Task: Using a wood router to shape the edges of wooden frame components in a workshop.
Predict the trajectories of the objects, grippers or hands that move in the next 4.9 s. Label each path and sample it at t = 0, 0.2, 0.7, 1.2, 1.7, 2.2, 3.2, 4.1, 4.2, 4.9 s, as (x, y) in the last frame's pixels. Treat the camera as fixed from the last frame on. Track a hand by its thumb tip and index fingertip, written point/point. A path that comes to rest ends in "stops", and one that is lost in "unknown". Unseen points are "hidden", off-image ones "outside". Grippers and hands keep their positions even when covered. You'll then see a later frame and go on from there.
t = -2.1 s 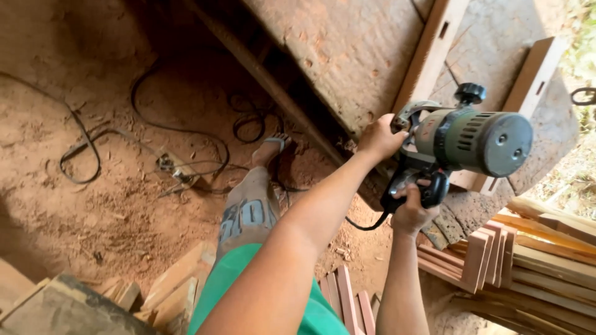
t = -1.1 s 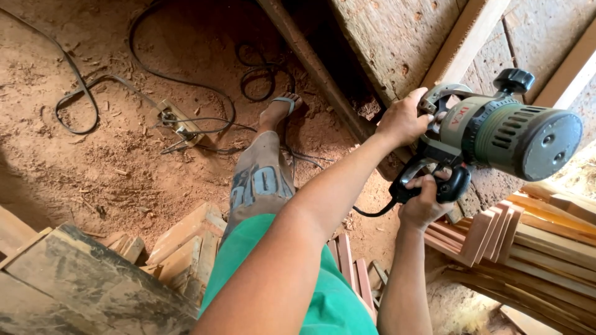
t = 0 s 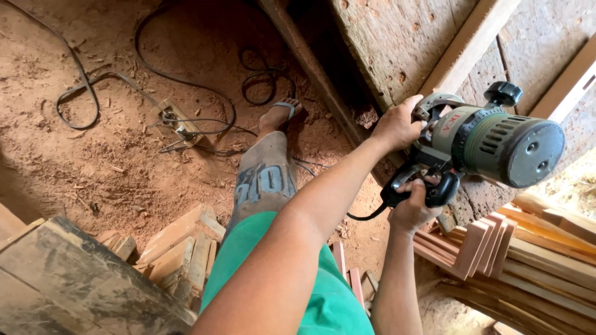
green electric wood router: (475, 141) (480, 131) (480, 115) (492, 104) (508, 83) (526, 44) outside outside outside (503, 111)
U-shaped wooden frame: (458, 61) (461, 52) (458, 49) (468, 47) (432, 90) (433, 90) (436, 79) (442, 68) (445, 68) (486, 171)
left hand: (427, 123)/(422, 99) (431, 117)/(421, 96) (415, 107)/(405, 104) (433, 91)/(423, 81) (422, 109)/(422, 95) (418, 108)/(420, 92) (409, 113)/(413, 99) (408, 119)/(410, 104) (411, 117)/(413, 104) (390, 98)/(392, 93)
right hand: (420, 181)/(430, 178) (425, 174)/(435, 169) (427, 161)/(439, 156) (436, 152)/(449, 146) (450, 134)/(463, 128) (472, 100)/(486, 92) (507, 46)/(512, 46) (517, 36)/(535, 28) (519, 40)/(534, 33) (448, 147)/(451, 148)

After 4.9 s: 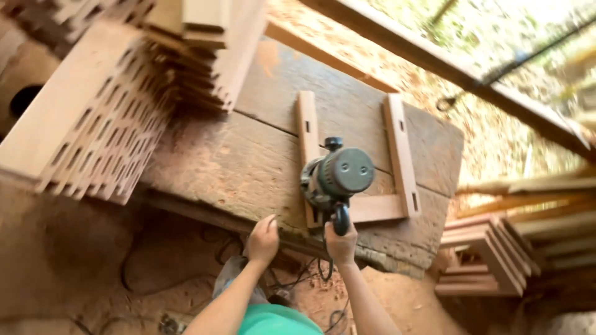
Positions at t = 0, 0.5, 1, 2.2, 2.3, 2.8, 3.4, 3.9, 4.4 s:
green electric wood router: (335, 179) (348, 240) (420, 264) (420, 259) (421, 261) (414, 260) (417, 258) (414, 257) (379, 213)
U-shaped wooden frame: (374, 207) (374, 207) (365, 214) (278, 149) (286, 132) (282, 113) (351, 127) (366, 131) (366, 131)
left hand: (274, 223)/(274, 218) (272, 235)/(268, 228) (331, 223)/(301, 202) (297, 209)/(307, 196) (287, 187)/(290, 181) (339, 208)/(326, 206) (351, 235)/(341, 227) (297, 247)/(297, 236) (312, 227)/(302, 215)
right hand: (329, 223)/(332, 221) (344, 293)/(351, 281) (407, 306)/(408, 302) (408, 302)/(409, 297) (407, 306)/(408, 300) (400, 300)/(402, 297) (403, 298)/(406, 294) (400, 298)/(407, 297) (368, 265)/(376, 255)

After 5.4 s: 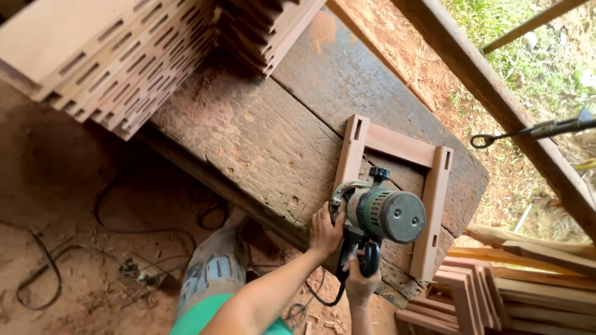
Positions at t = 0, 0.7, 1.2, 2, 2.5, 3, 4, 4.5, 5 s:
green electric wood router: (377, 213) (389, 181) (387, 151) (385, 117) (385, 109) (380, 109) (390, 190) (396, 218) (395, 232)
U-shaped wooden frame: (399, 146) (374, 141) (349, 183) (347, 167) (349, 165) (350, 164) (401, 132) (402, 125) (404, 121)
left hand: (343, 215)/(327, 203) (344, 224)/(333, 208) (341, 223)/(331, 207) (336, 221)/(327, 205) (338, 220)/(328, 205) (338, 222)/(330, 206) (345, 213)/(341, 212) (357, 215)/(345, 205) (360, 222)/(353, 201)
right hand: (354, 258)/(358, 253) (371, 226)/(377, 222) (376, 197)/(382, 191) (376, 160)/(382, 155) (376, 152)/(383, 147) (371, 153)/(374, 148) (367, 235)/(374, 229) (368, 264)/(376, 257) (368, 274)/(375, 269)

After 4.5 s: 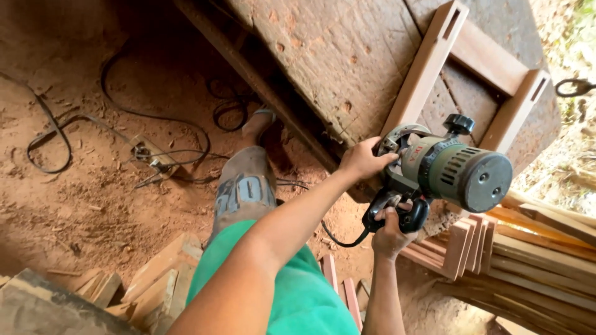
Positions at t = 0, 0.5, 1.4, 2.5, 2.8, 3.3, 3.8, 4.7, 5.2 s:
green electric wood router: (440, 169) (433, 184) (426, 193) (447, 131) (481, 74) (442, 144) (390, 213) (423, 244) (413, 241)
U-shaped wooden frame: (486, 58) (486, 54) (489, 51) (489, 55) (469, 30) (508, 65) (508, 65) (458, 49) (393, 9)
left hand: (398, 156)/(382, 142) (393, 164)/(390, 139) (385, 171)/(393, 142) (371, 180)/(370, 150) (370, 181)/(371, 151) (317, 167)/(319, 148) (351, 163)/(370, 149) (369, 172)/(388, 163) (421, 171)/(409, 142)
right hand: (390, 209)/(402, 204) (387, 219)/(396, 216) (381, 228)/(390, 225) (408, 183)/(419, 176) (432, 134)/(435, 133) (394, 184)/(398, 184) (354, 248)/(360, 245) (385, 268)/(388, 265) (378, 267)/(381, 266)

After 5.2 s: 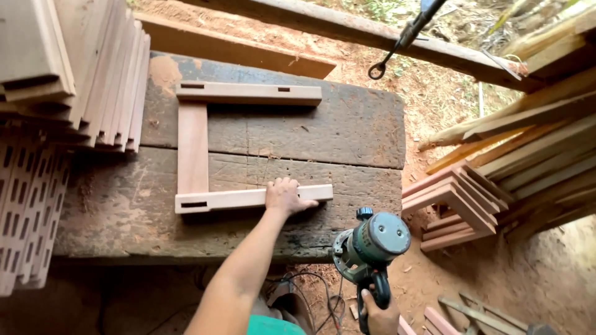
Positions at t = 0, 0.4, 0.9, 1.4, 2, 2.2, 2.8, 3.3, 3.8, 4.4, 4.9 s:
green electric wood router: (372, 246) (372, 233) (356, 220) (359, 198) (359, 197) (358, 195) (359, 188) (361, 201) (353, 192) (348, 190) (347, 192)
U-shaped wooden frame: (193, 147) (194, 148) (185, 160) (231, 193) (241, 187) (240, 188) (236, 193) (235, 189) (224, 191) (189, 162) (187, 153)
left hand: (316, 201)/(292, 191) (314, 206)/(293, 201) (317, 214)/(301, 206) (318, 196)/(309, 193) (315, 193)/(305, 187) (314, 190)/(304, 187) (311, 190)/(301, 191) (320, 195)/(309, 189) (311, 189)/(305, 193) (306, 188)/(301, 197) (301, 190)/(295, 200)
right hand: (366, 294)/(370, 289) (364, 290)/(370, 281) (353, 266)/(356, 256) (355, 247)/(359, 241) (353, 244)/(357, 237) (352, 242)/(356, 236) (357, 236)/(361, 231) (352, 247)/(357, 241) (348, 237)/(352, 232) (347, 237)/(350, 232) (345, 238)/(348, 231)

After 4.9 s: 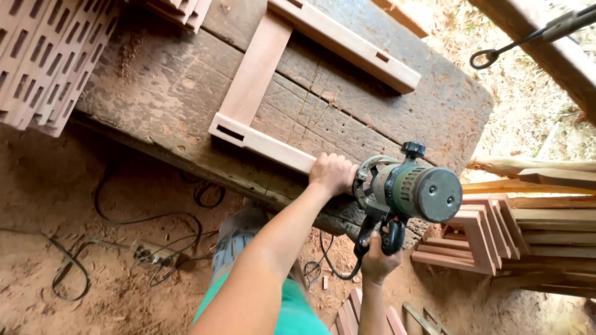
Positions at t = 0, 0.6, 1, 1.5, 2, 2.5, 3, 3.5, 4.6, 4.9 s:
green electric wood router: (405, 191) (434, 166) (443, 123) (447, 120) (451, 121) (454, 118) (456, 116) (456, 111) (452, 115) (457, 109)
U-shaped wooden frame: (256, 67) (248, 87) (248, 87) (242, 104) (252, 113) (256, 124) (256, 123) (255, 121) (260, 117) (257, 113)
left hand: (357, 164)/(343, 172) (338, 186)/(324, 192) (344, 181)/(334, 184) (398, 125)/(395, 95) (407, 124)/(407, 109) (407, 120)/(399, 97) (408, 118)/(396, 97) (407, 112)/(401, 97) (404, 115)/(406, 106) (407, 109)/(407, 101)
right hand: (377, 235)/(383, 230) (400, 210)/(411, 204) (415, 166)/(421, 162) (417, 166)/(425, 160) (420, 166)/(428, 162) (425, 162)/(433, 159) (427, 160)/(435, 156) (428, 153)/(436, 150) (419, 157)/(422, 152) (423, 153)/(430, 149)

